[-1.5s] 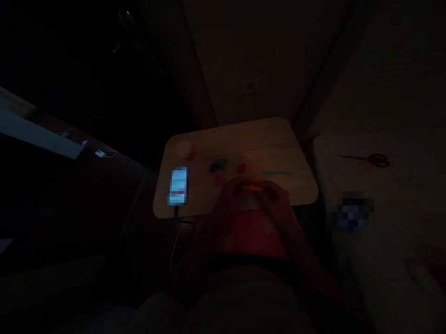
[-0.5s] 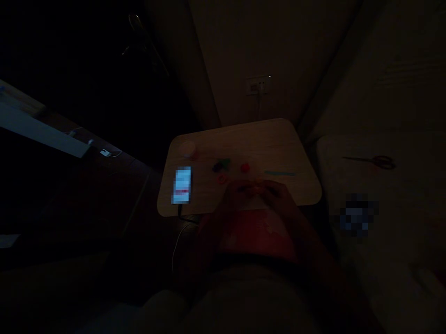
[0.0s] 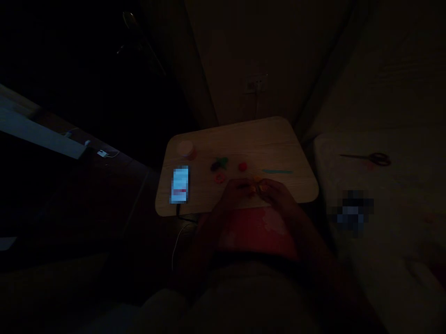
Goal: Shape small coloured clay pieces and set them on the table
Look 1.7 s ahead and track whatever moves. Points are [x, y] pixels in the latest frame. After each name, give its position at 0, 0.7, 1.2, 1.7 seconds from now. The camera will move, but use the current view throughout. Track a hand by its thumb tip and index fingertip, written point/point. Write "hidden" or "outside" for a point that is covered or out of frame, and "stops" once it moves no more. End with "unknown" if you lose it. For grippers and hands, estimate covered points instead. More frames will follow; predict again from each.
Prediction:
small orange clay piece: [259, 187] [266, 182] stops
left hand: [255, 186]/[252, 190] [247, 185]/[254, 187] [246, 189]/[255, 186] [264, 196]/[262, 179]
right hand: [265, 182]/[267, 191] [265, 183]/[261, 180] [264, 184]/[264, 182] [264, 184]/[263, 186]

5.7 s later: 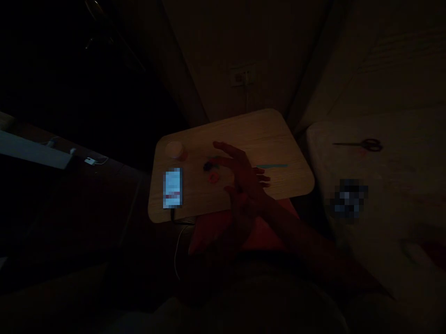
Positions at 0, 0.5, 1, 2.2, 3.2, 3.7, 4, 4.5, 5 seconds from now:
small orange clay piece: hidden hidden hidden [250, 181] [256, 181] [255, 182] [256, 184] [262, 184] [257, 183]
right hand: [220, 192]/[209, 155] [205, 207]/[211, 157] [252, 166]/[240, 140] [248, 183]/[243, 181] [257, 181]/[253, 183] unknown

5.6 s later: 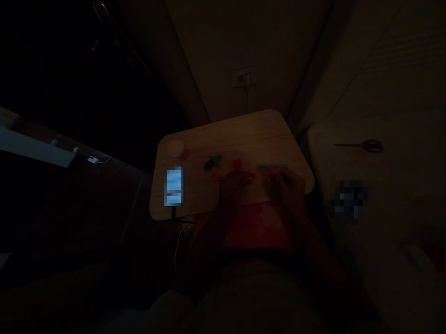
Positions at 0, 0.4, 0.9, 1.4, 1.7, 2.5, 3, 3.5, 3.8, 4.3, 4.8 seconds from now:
small orange clay piece: [253, 179] [251, 177] [249, 175] [241, 178] [242, 178] [242, 177] hidden hidden hidden hidden [260, 178]
left hand: [251, 176]/[253, 180] [249, 175]/[254, 177] [246, 173]/[252, 172] [244, 176]/[243, 180] [240, 168]/[247, 173] [242, 169]/[246, 167] [249, 177]/[247, 184] [253, 175]/[255, 176] [267, 191]/[264, 187] [258, 189]/[259, 189] [263, 181]/[257, 183]
right hand: [273, 169]/[269, 173] [275, 173]/[271, 171] [272, 176]/[266, 175] [270, 178]/[267, 174] [269, 178]/[267, 173] [266, 176]/[264, 172] [267, 176]/[263, 173] [273, 172]/[270, 168] [282, 167]/[280, 162] [269, 177]/[266, 176] [262, 180]/[262, 179]

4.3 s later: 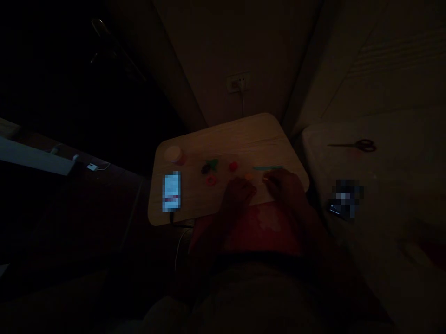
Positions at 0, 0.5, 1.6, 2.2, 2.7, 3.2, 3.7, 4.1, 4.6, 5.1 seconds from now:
teal plastic clay knife: [268, 167] [268, 167] [268, 167] [267, 172] [270, 168] [270, 171] [264, 180] [261, 188] [260, 189] [259, 192]
small orange clay piece: hidden [256, 181] hidden hidden hidden hidden hidden [254, 192] [254, 190] hidden
right hand: [265, 179]/[263, 178] [258, 183]/[258, 182] [272, 172]/[272, 166] [274, 170]/[271, 171] [277, 175]/[272, 168] [276, 176]/[270, 172] [270, 183]/[264, 181] [266, 192]/[258, 190] [266, 193]/[254, 191] [261, 195]/[257, 195]

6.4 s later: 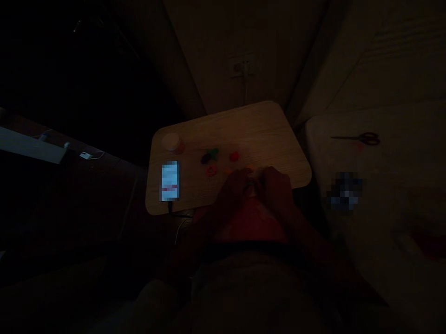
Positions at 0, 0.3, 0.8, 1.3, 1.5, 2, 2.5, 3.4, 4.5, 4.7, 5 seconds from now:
teal plastic clay knife: hidden hidden hidden [260, 184] [263, 182] [263, 181] [264, 179] [267, 176] [269, 174] [273, 174] [269, 178]
left hand: [250, 185]/[253, 172] [250, 185]/[253, 176] [254, 184]/[253, 186] [253, 184]/[253, 184] [253, 185]/[255, 184] [253, 184]/[255, 178] [252, 186]/[254, 172] [252, 181]/[252, 179] [252, 184]/[249, 186] [255, 189]/[253, 182] [258, 197]/[259, 187]
right hand: [256, 178]/[259, 180] [257, 179]/[259, 181] [263, 193]/[259, 185] [261, 194]/[255, 192] [268, 189]/[263, 189] [271, 184]/[266, 182] [256, 179]/[261, 182] [259, 179]/[258, 178] [247, 180]/[251, 187] [254, 183]/[251, 182] [255, 191]/[248, 183]

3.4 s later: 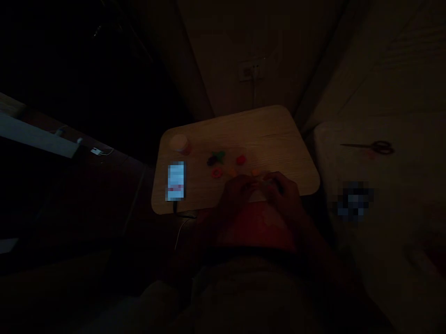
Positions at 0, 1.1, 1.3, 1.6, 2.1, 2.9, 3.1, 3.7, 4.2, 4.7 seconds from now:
teal plastic clay knife: [273, 181] [275, 179] [280, 180] [275, 184] [277, 184] [280, 184] [278, 184] [280, 187] stops
small orange clay piece: [255, 182] [255, 187] [256, 188] [260, 195] [262, 201] [260, 191] [260, 192] hidden hidden [262, 195]
left hand: [257, 185]/[257, 183] [257, 189]/[254, 190] [261, 194]/[259, 187] [265, 203]/[265, 192] [269, 209]/[267, 201] [266, 196]/[264, 189] [265, 195]/[265, 190] [270, 203]/[265, 197] [268, 200]/[266, 198] [270, 202]/[269, 194]
right hand: [264, 184]/[263, 182] [252, 185]/[257, 191] [260, 188]/[257, 186] [261, 197]/[253, 187] unknown

